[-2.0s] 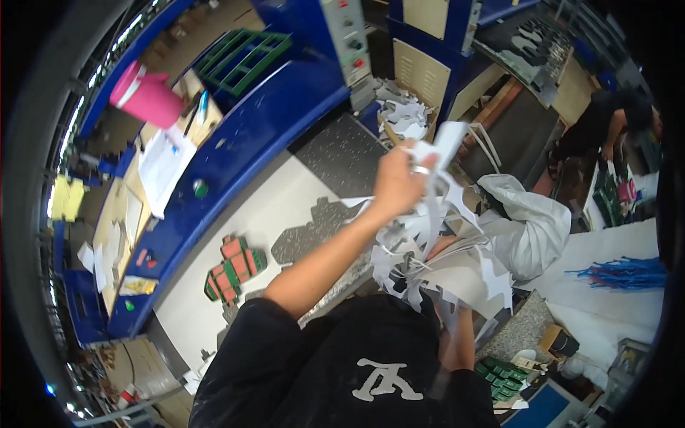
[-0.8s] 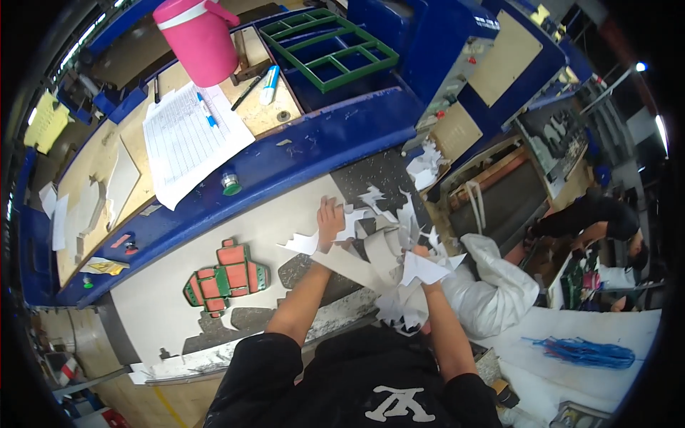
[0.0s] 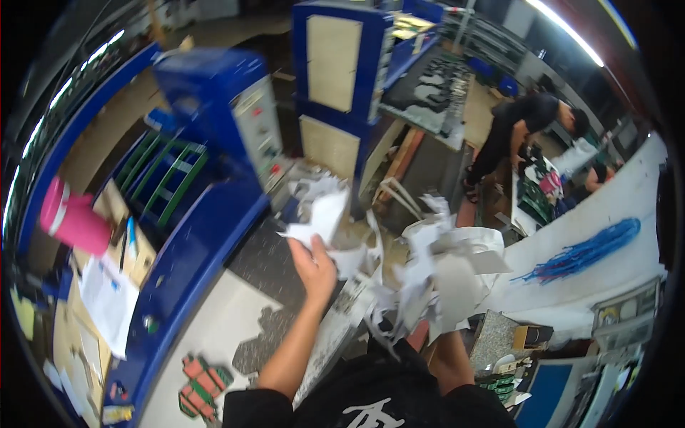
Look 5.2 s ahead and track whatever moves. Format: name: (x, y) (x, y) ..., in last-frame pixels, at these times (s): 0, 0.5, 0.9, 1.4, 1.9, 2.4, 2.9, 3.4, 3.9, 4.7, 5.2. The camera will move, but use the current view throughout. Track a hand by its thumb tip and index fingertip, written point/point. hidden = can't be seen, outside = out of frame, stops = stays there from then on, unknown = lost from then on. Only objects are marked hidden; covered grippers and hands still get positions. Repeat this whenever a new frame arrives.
bundle of white and grey cardboard scraps: (433, 273) (433, 263) (427, 218) (386, 167) (388, 152) (322, 146) (315, 190) (315, 190) (315, 190) hidden hidden
jagged white cardboard offcut: (323, 223) (408, 218) hidden hidden hidden hidden hidden hidden hidden hidden hidden
green cutting die with orange foam: (203, 387) (203, 387) (203, 387) (203, 387) (203, 387) (203, 387) (203, 387) (203, 387) (203, 387) (190, 393) outside
left hand: (316, 241)/(309, 233) (410, 219)/(405, 216) (334, 232)/(319, 226) (323, 261)/(300, 252) (328, 265)/(314, 256) (330, 267)/(317, 259) (330, 265)/(316, 257) (333, 255)/(316, 245) (253, 372)/(227, 379) (215, 408)/(183, 399) outside
right hand: (439, 267)/(431, 268) (432, 233)/(424, 236) (432, 197)/(424, 201) (406, 163)/(402, 166) (399, 135)/(391, 137) (315, 152)/(321, 149) (401, 295)/(407, 303) (382, 220)/(385, 230) (341, 301)/(345, 299) (204, 385)/(200, 373) outside/(186, 425)

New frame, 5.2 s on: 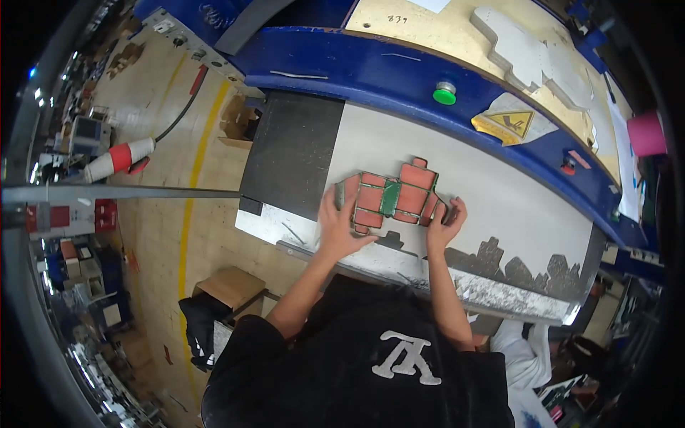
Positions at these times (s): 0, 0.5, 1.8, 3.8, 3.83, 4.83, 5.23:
green cutting die with orange foam: (391, 198) (384, 205) (393, 183) (392, 182) (392, 182) (396, 183) (398, 184)
large grey cardboard sheet with cut edge: (460, 203) (460, 203) (468, 194) (470, 185) stops
left hand: (375, 236)/(352, 191) (354, 251)/(324, 201) (329, 190)/(326, 185) (324, 265)/(317, 260) (323, 252)/(316, 245) (366, 215)/(336, 170) (366, 216)/(336, 171)
right hand: (438, 205)/(451, 202) (401, 231)/(422, 231) (478, 234)/(478, 247) (410, 211)/(428, 211) (411, 211)/(428, 211) (419, 211)/(436, 213) (418, 213)/(434, 213)

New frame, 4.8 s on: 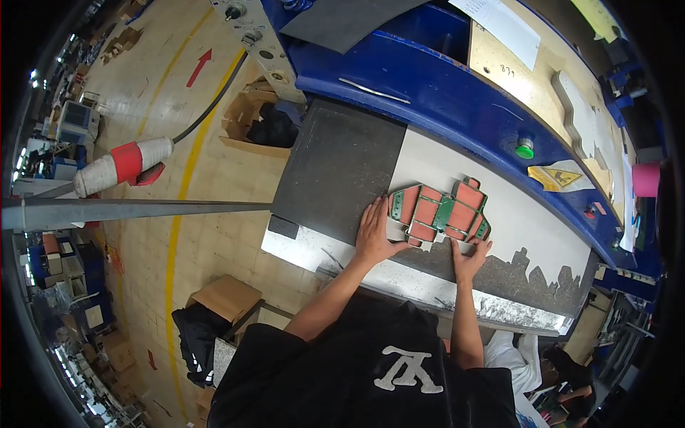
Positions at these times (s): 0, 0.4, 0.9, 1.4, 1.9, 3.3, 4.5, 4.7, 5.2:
green cutting die with orange foam: (441, 213) (442, 213) (444, 214) (442, 213) (443, 213) (452, 210) (470, 174) (470, 174) hidden
left hand: (410, 243)/(386, 196) (410, 244)/(384, 196) (406, 243)/(385, 196) (409, 243)/(384, 196) (408, 242)/(386, 198) (394, 232)/(376, 190) (390, 243)/(392, 231) (404, 228)/(402, 217) (401, 274)/(416, 270)
right hand: (454, 239)/(471, 241) (451, 240)/(467, 241) (448, 239)/(465, 241) (452, 238)/(468, 241) (452, 239)/(467, 241) (442, 231)/(460, 231) (445, 301)/(454, 296) (443, 309)/(449, 309) (360, 351)/(358, 352)

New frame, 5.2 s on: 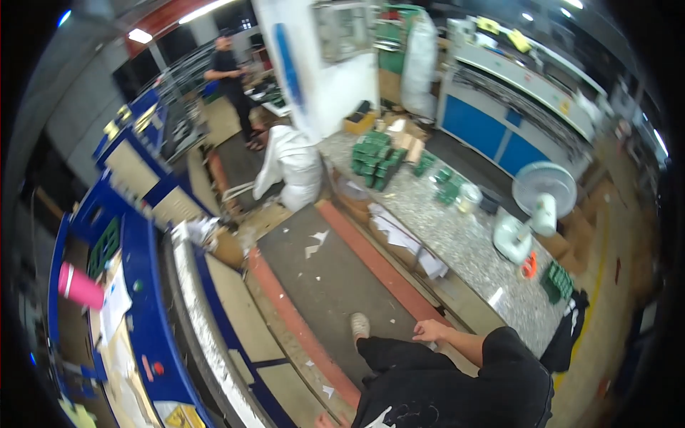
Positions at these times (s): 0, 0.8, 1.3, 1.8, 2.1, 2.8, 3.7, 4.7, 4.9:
pale green desk fan: (535, 209) (532, 216) (537, 219) (532, 221) (530, 227) (519, 258) (509, 267) stops
left hand: (333, 407)/(320, 404) (340, 322)/(330, 318) (355, 319)/(342, 317) (354, 329)/(344, 327) (347, 311)/(339, 311) (351, 317)/(341, 315) (354, 289)/(344, 288) (406, 101)/(406, 100) (409, 92)/(410, 89)
right hand: (412, 340)/(416, 332) (563, 191)/(555, 199) (568, 189)/(566, 192) (562, 189)/(560, 197) (560, 177)/(554, 183) (538, 196)/(549, 204) (522, 202)/(527, 205) (388, 227)/(388, 227) (396, 205)/(391, 205)

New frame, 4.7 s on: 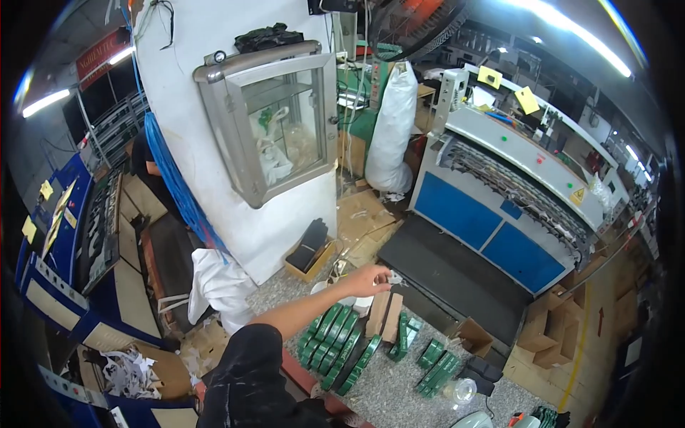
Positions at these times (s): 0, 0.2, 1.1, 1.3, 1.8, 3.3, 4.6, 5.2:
left hand: (389, 288)/(388, 278) (398, 287)/(400, 272) (201, 153)/(192, 144) (203, 158)/(194, 147) (214, 182)/(213, 169) (264, 378)/(260, 374) outside unknown
right hand: outside outside (380, 373)/(387, 364) (389, 237)/(385, 227) (395, 120)/(395, 120) (354, 342)/(349, 341) outside outside

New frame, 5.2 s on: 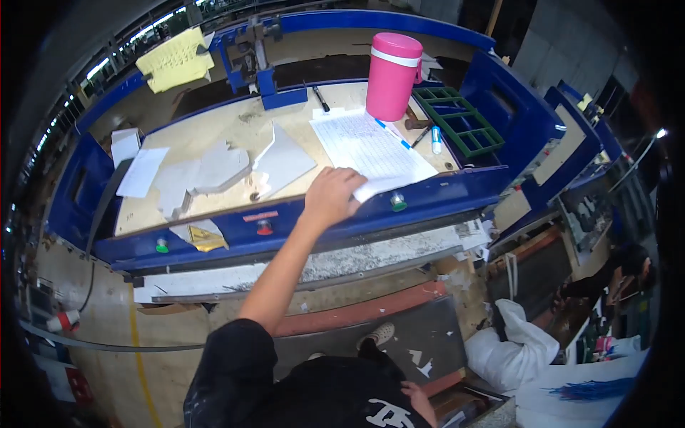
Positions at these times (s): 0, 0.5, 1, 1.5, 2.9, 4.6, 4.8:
left hand: (362, 203)/(363, 181) (347, 200)/(346, 181) (344, 199)/(342, 181) (354, 210)/(357, 183) (345, 196)/(342, 186) stops
right hand: (404, 395)/(399, 388) (424, 357)/(410, 350) (418, 356)/(401, 347) (378, 365)/(369, 360) (482, 283)/(468, 283) (536, 247)/(537, 268) (544, 245)/(546, 260)

